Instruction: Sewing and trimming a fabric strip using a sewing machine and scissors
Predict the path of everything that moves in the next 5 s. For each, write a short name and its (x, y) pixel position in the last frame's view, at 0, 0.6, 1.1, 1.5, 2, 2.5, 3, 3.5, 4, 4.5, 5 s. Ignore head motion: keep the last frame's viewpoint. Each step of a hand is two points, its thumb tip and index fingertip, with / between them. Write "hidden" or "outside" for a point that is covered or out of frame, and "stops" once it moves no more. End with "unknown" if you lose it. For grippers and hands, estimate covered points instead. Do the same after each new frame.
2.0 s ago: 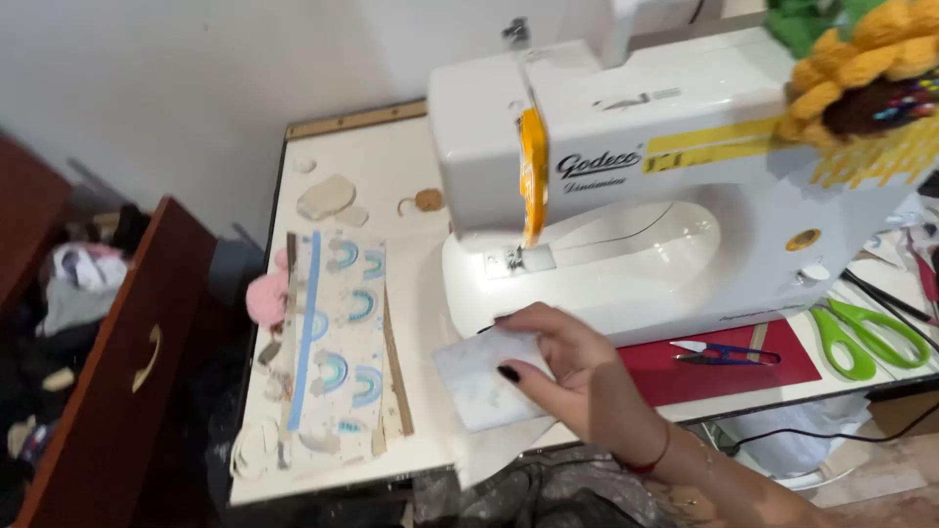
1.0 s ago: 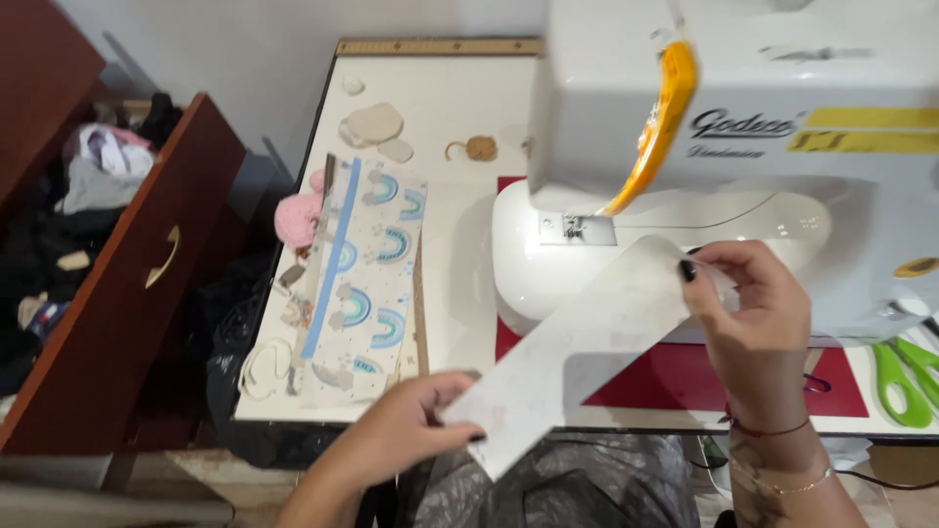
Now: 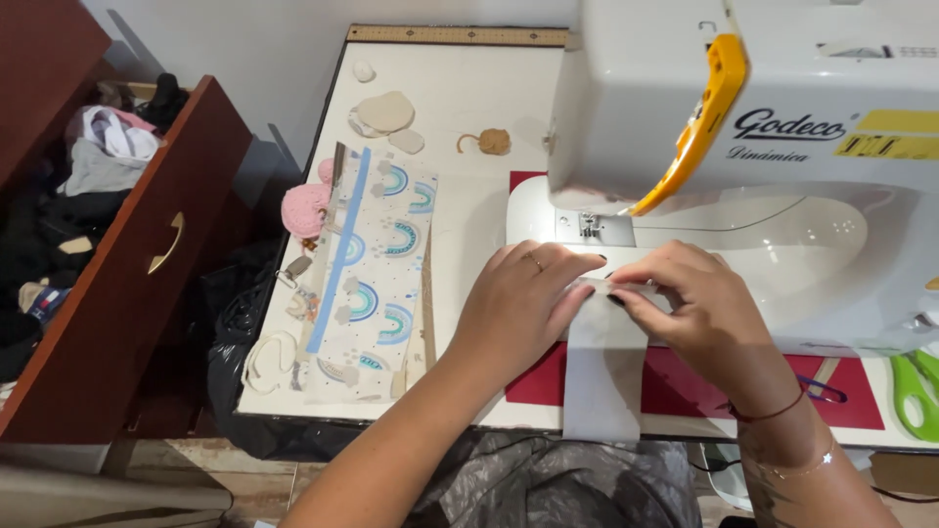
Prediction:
white patterned fabric strip: (605, 359) (611, 348) (617, 349) (617, 349) (616, 348) (600, 352) (550, 335) (548, 330) (545, 268) (483, 257) (475, 253)
left hand: (583, 291)/(593, 267) (592, 276)/(597, 276) (571, 271)/(582, 284) (569, 260)/(580, 286) (579, 268)/(588, 288) (592, 318)/(602, 271) (557, 276)/(594, 265) (507, 358)/(491, 364) (519, 253)/(527, 231) (585, 293)/(598, 263) (587, 286)/(590, 254)
right hand: (616, 294)/(612, 288) (647, 281)/(635, 282) (650, 294)/(641, 282) (679, 286)/(641, 281) (692, 297)/(647, 292) (674, 313)/(647, 290) (664, 309)/(637, 309) (665, 313)/(635, 309) (643, 327)/(610, 306) stops

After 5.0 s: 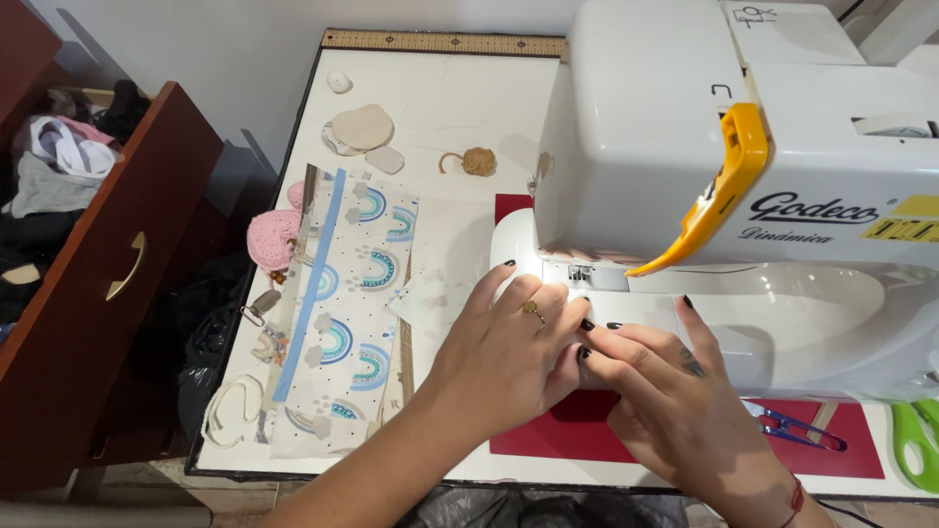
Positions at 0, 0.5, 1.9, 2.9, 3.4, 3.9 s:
white patterned fabric strip: (452, 304) (457, 301) (459, 292) (460, 295) (457, 290) (483, 286)
left hand: (574, 345)/(578, 308) (581, 347)/(580, 280) (573, 336)/(577, 274) (576, 339)/(577, 277) (559, 337)/(581, 290) (571, 362)/(579, 340)
right hand: (636, 391)/(594, 369) (617, 380)/(595, 347) (659, 233)/(659, 195) (682, 272)/(663, 214) (593, 342)/(598, 327) (601, 347)/(594, 333)

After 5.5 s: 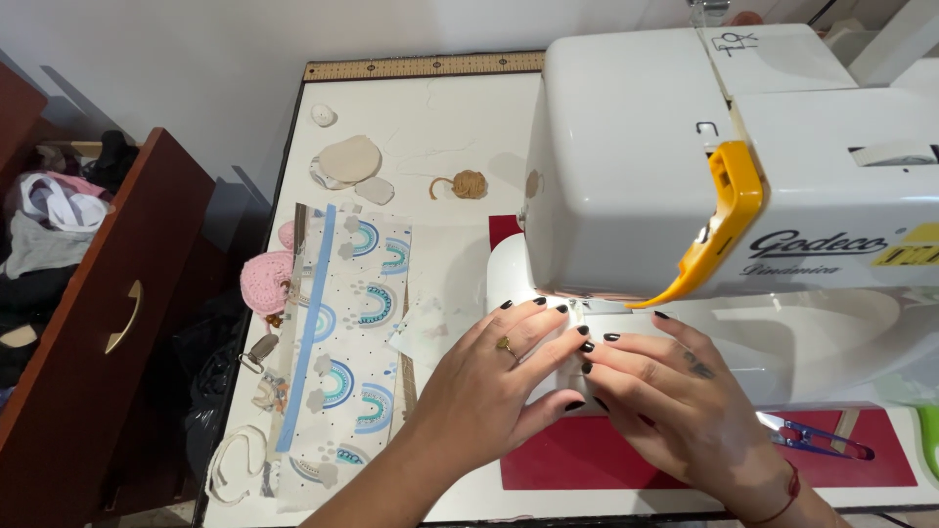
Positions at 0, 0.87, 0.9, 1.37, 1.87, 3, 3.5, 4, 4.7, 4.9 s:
left hand: (574, 391)/(577, 338) (577, 431)/(582, 353) (577, 431)/(581, 353) (578, 430)/(583, 354) (580, 427)/(583, 353) (574, 403)/(580, 342) (578, 413)/(584, 353) (575, 413)/(583, 352) (565, 387)/(580, 339) (563, 382)/(579, 332)
right hand: (600, 389)/(595, 385) (835, 437)/(863, 408) unknown

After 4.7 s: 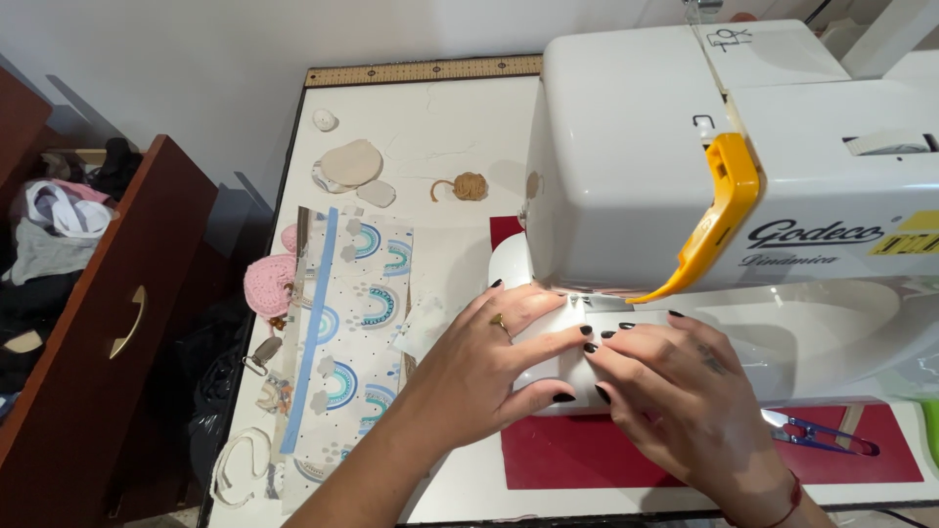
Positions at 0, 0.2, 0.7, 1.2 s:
white patterned fabric strip: (448, 314) (449, 306) (454, 280) (453, 270)
left hand: (567, 384)/(581, 337) (565, 379)/(579, 329) (563, 374)/(563, 314) (564, 363)/(563, 301)
right hand: (613, 382)/(597, 361) (610, 377)/(596, 357) (605, 361)/(591, 339) (601, 351)/(589, 325)

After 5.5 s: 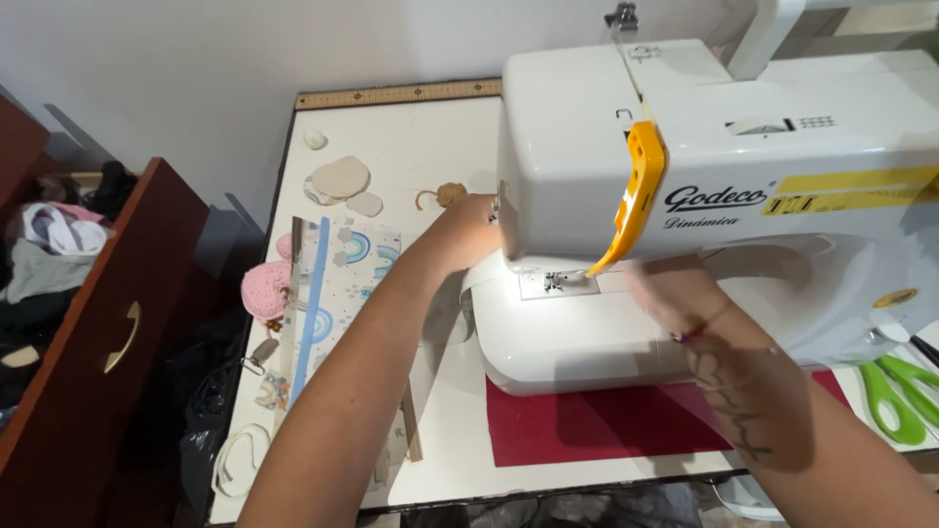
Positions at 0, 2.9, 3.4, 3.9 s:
white patterned fabric strip: (458, 305) (461, 349) (423, 415) (377, 474)
blue thread snips: hidden (758, 407) (758, 407) (741, 437)
left hand: (498, 244)/(505, 244) (487, 359)/(479, 367) (409, 480)/(406, 494) (300, 482)/(310, 472)

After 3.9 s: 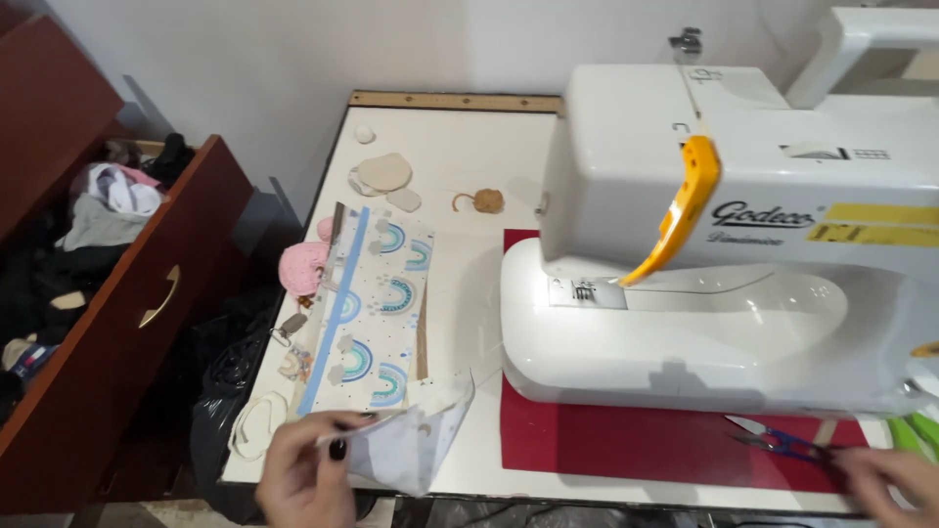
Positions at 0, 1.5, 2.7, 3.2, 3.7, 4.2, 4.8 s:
white patterned fabric strip: (411, 440) (482, 480) (460, 502) (596, 493) (580, 510) (545, 476) (519, 467)
blue thread snips: (792, 446) (519, 499) outside outside (778, 506) (695, 431) (641, 365)
left hand: (339, 435)/(347, 429) (444, 448)/(448, 448) outside (615, 502)/(616, 497) (563, 458)/(561, 467) (531, 414)/(547, 413) (522, 402)/(564, 400)
right hand: (823, 476)/(819, 444) (545, 472)/(471, 443) outside (688, 497)/(636, 423) (637, 400)/(618, 415) (614, 373)/(596, 382) (613, 349)/(605, 336)

